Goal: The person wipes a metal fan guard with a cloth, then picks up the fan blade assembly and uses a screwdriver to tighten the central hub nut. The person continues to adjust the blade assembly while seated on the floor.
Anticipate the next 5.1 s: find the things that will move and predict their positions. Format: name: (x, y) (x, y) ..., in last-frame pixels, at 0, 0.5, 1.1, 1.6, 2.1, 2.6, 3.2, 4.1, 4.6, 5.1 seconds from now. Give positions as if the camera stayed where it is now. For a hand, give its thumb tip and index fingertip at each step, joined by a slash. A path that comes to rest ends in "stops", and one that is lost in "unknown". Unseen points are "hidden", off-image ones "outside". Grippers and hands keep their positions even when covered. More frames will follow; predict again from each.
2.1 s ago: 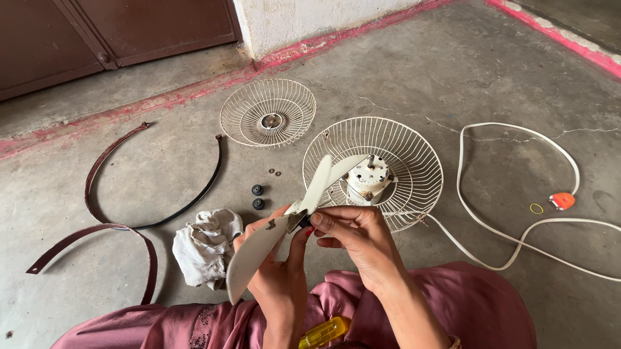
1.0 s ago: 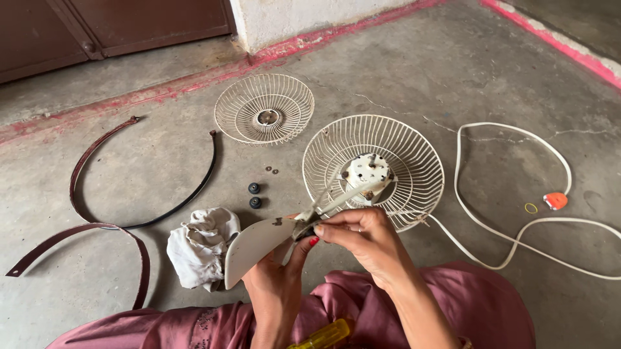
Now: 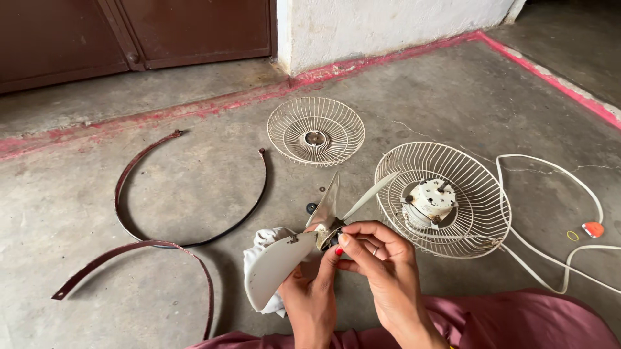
white fan blade assembly: (323, 236) (319, 238) (327, 239) (328, 240) (325, 238) (324, 235) (325, 238) (321, 235) (308, 234) (313, 235)
small metal screw: hidden hidden hidden hidden hidden hidden hidden (346, 235) (336, 231) (330, 226)
left hand: (336, 251)/(320, 233) (332, 251)/(315, 234) (338, 252)/(319, 236) (339, 254)/(320, 238) (333, 252)/(316, 243) (333, 251)/(317, 236) (332, 250)/(318, 228) (330, 251)/(316, 237) (317, 243)/(312, 237) (324, 249)/(308, 231)
right hand: (348, 241)/(344, 234) (341, 241)/(338, 238) (348, 245)/(343, 236) (345, 249)/(343, 239) (346, 250)/(338, 243) (348, 241)/(338, 241) (345, 242)/(341, 240) (352, 246)/(347, 231) (354, 238)/(349, 229) (338, 239)/(335, 225)

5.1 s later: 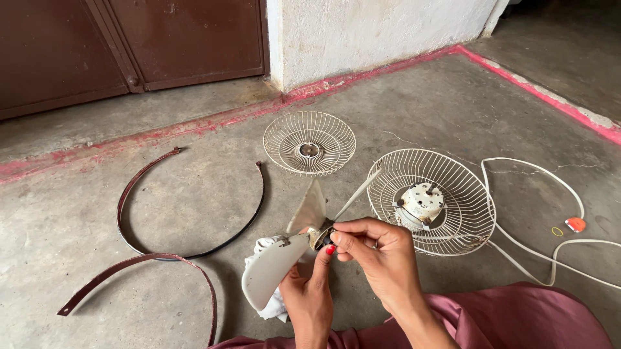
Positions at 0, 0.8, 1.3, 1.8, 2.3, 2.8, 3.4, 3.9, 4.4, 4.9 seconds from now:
left hand: (327, 248)/(311, 232) (330, 247)/(318, 228) (331, 248)/(319, 228) (326, 250)/(311, 234) (318, 250)/(305, 236) (320, 251)/(309, 238) (322, 251)/(307, 236) (317, 252)/(301, 240) (315, 252)/(307, 245) (325, 252)/(306, 234)
right hand: (340, 238)/(336, 225) (342, 239)/(339, 227) (346, 238)/(341, 227) (350, 242)/(335, 231) (331, 244)/(326, 229) (334, 245)/(331, 231) (336, 242)/(330, 232) (330, 247)/(325, 237) (329, 245)/(325, 234) (341, 248)/(335, 242)

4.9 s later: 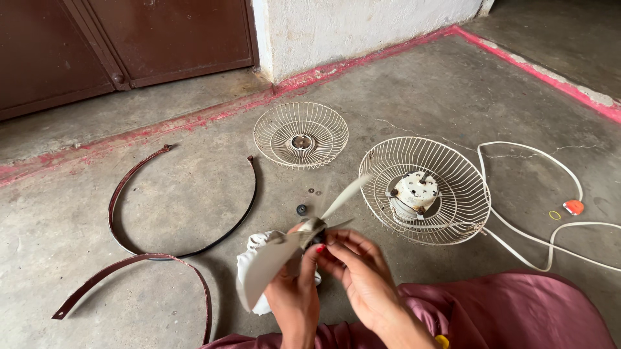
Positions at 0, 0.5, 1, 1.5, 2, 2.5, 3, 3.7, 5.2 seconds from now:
white fan blade assembly: (308, 234) (321, 231) (305, 233) (313, 234) stops
small metal screw: hidden hidden (332, 253) (334, 230) (331, 235) (330, 234) (332, 235) (331, 237) hidden
left hand: (317, 248)/(297, 230) (325, 257)/(314, 224) (301, 236)/(300, 234) (308, 241)/(311, 237) (316, 246)/(306, 234) (317, 248)/(306, 237) (319, 248)/(310, 232) (320, 248)/(307, 232) (313, 248)/(307, 236)
right hand: (333, 244)/(328, 237) (345, 238)/(326, 239) (340, 256)/(321, 243) (347, 237)/(338, 227) (338, 242)/(335, 229) (339, 244)/(336, 229) (340, 244)/(337, 230) (339, 245)/(338, 233) outside/(371, 344)

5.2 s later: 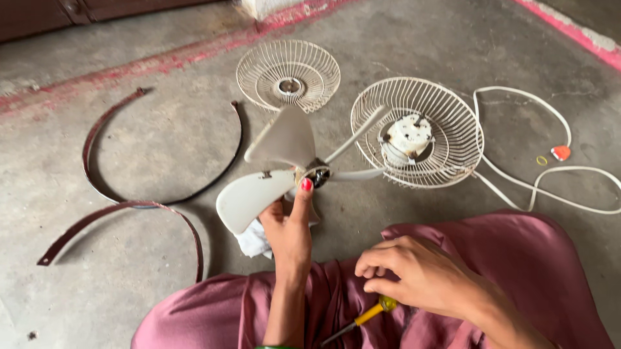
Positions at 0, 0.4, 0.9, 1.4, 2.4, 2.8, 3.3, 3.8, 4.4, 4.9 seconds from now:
white fan blade assembly: (307, 174) (307, 175) (320, 179) (326, 186) (329, 191) (331, 192) (331, 193) (331, 193) (332, 196) (339, 204)
yellow-handled screwdriver: (369, 314) (370, 315) (411, 265) (431, 143) (393, 147) (393, 148) (392, 149) (393, 150) (391, 155) (393, 164)
left hand: (305, 186)/(298, 176) (305, 185)/(299, 177) (316, 187)/(314, 184) (323, 189)/(324, 192) (329, 193)/(328, 194) (330, 193)/(329, 195) (332, 193)/(330, 196) (332, 193)/(331, 198) (334, 195)/(331, 200) (339, 205)/(337, 205)
right hand: (368, 286)/(362, 274) (386, 318)/(376, 298) (417, 273)/(402, 265) (454, 148)/(385, 143) (411, 145)/(369, 142) (409, 147)/(367, 143) (411, 148)/(370, 145) (409, 151)/(371, 144) (397, 162)/(385, 148) (400, 168)/(386, 154)

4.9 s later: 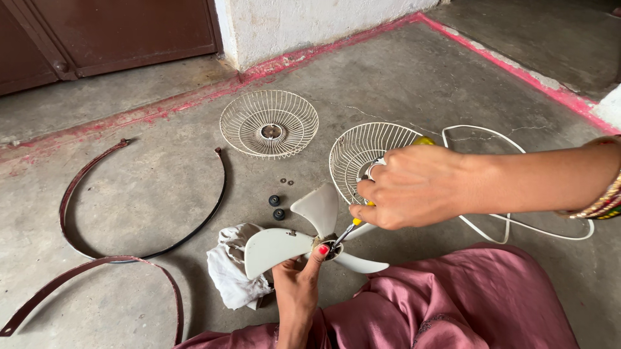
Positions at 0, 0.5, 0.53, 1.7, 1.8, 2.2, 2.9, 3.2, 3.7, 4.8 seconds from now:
white fan blade assembly: (322, 246) (339, 259) (340, 259) (357, 273) (357, 273) (358, 274) (358, 271) (356, 269) stops
yellow-handled screwdriver: (367, 208) (381, 237) (382, 238) (399, 257) (402, 257) (409, 263) (407, 256) (420, 244) (409, 239) (401, 301)
left hand: (322, 247)/(321, 247) (341, 261)/(334, 262) (342, 262)/(335, 262) (362, 276)/(350, 275) (363, 277)/(351, 274) (363, 279)/(352, 274) (364, 274)/(351, 274) (359, 270)/(347, 269) (359, 267)/(355, 266) (357, 264)/(352, 265)
right hand: (374, 211)/(361, 198) (400, 231)/(390, 230) (399, 234)/(395, 232) (420, 254)/(424, 245) (423, 253)/(421, 245) (420, 266)/(421, 267) (420, 259)/(422, 249) (415, 253)/(420, 246) (394, 258)/(417, 252) (405, 316)/(417, 307)

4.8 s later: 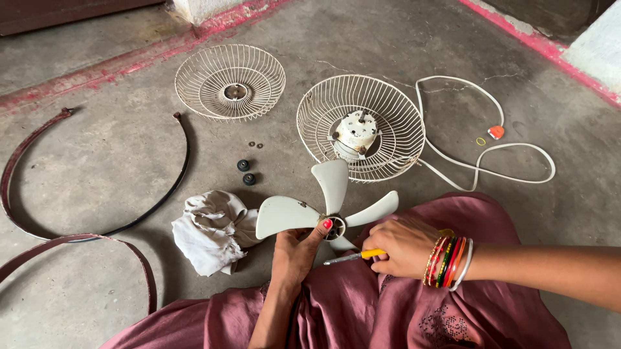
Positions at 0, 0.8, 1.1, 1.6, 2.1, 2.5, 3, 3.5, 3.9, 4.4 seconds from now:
white fan blade assembly: (329, 223) (319, 205) (313, 198) (312, 193) (311, 191) (311, 190) (308, 190) (306, 192) (303, 193) (273, 181)
yellow-handled screwdriver: (373, 253) (378, 211) (367, 184) (363, 194) (361, 200) (360, 200) (356, 200) (349, 196) (345, 196) (336, 203)
left hand: (329, 222)/(325, 223) (317, 210)/(318, 208) (314, 209)/(316, 204) (319, 209)/(306, 193) (320, 207)/(308, 194) (319, 206)/(305, 190) (318, 206)/(304, 191) (315, 207)/(300, 192) (309, 203)/(301, 198) (275, 193)/(273, 186)
right hand: (377, 266)/(388, 257) (363, 222)/(366, 221) (340, 198)/(335, 192) (336, 196)/(331, 186) (333, 196)/(332, 189) (332, 196)/(331, 188) (327, 197)/(328, 188) (326, 191)/(322, 184) (325, 191)/(325, 182) (315, 210)/(314, 207)

